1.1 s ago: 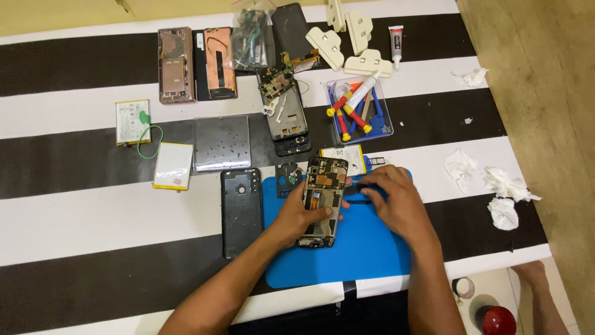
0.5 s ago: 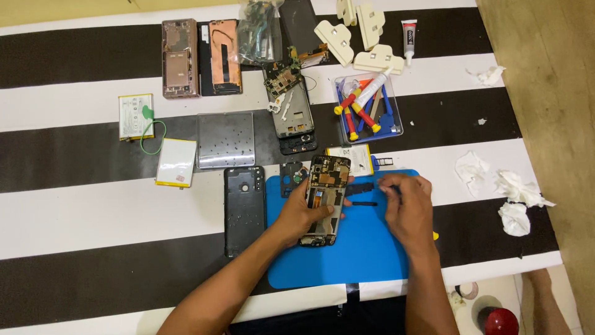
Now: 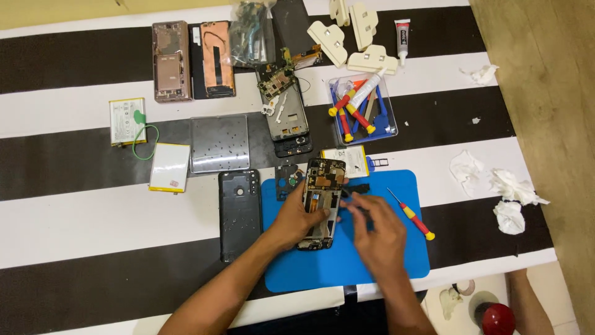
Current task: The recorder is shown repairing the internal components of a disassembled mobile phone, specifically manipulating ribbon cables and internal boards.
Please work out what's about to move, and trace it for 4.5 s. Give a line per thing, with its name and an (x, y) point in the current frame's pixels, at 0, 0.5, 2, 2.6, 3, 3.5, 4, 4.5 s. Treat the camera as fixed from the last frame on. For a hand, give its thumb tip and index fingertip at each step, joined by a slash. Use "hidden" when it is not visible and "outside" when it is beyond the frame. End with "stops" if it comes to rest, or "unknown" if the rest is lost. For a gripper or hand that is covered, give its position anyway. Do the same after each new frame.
thin metal tweezers: hidden hidden hidden hidden (355, 174) (352, 156) (360, 153) (353, 166)
left hand: (329, 216)/(329, 187) (328, 216)/(331, 186) (316, 207)/(326, 184) (314, 207)/(327, 193) (320, 207)/(337, 189) (321, 207)/(340, 185) (326, 209)/(345, 187) (329, 210)/(346, 187)
right hand: (352, 206)/(350, 200) (334, 210)/(336, 197) (330, 210)/(335, 201) (347, 212)/(348, 200) (367, 169)/(355, 167) (356, 152)/(347, 145) (361, 153)/(356, 145) (354, 161)/(351, 159)

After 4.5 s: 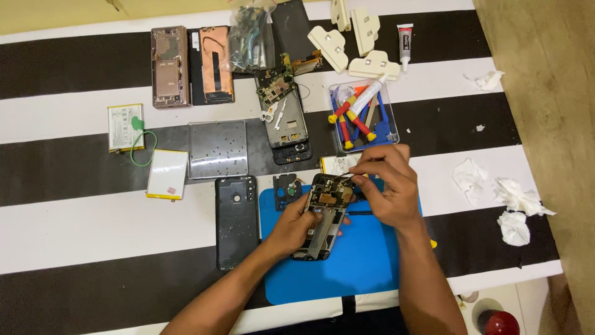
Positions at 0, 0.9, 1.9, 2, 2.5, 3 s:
left hand: (327, 220)/(345, 197) (322, 223)/(341, 197) (318, 213)/(335, 193) (314, 212)/(332, 194) (320, 215)/(335, 189) (321, 216)/(335, 189)
right hand: (352, 171)/(349, 169) (353, 174)/(354, 178) (364, 173)/(366, 178) (365, 173)/(367, 178) (360, 170)/(363, 176) (360, 169)/(361, 176)

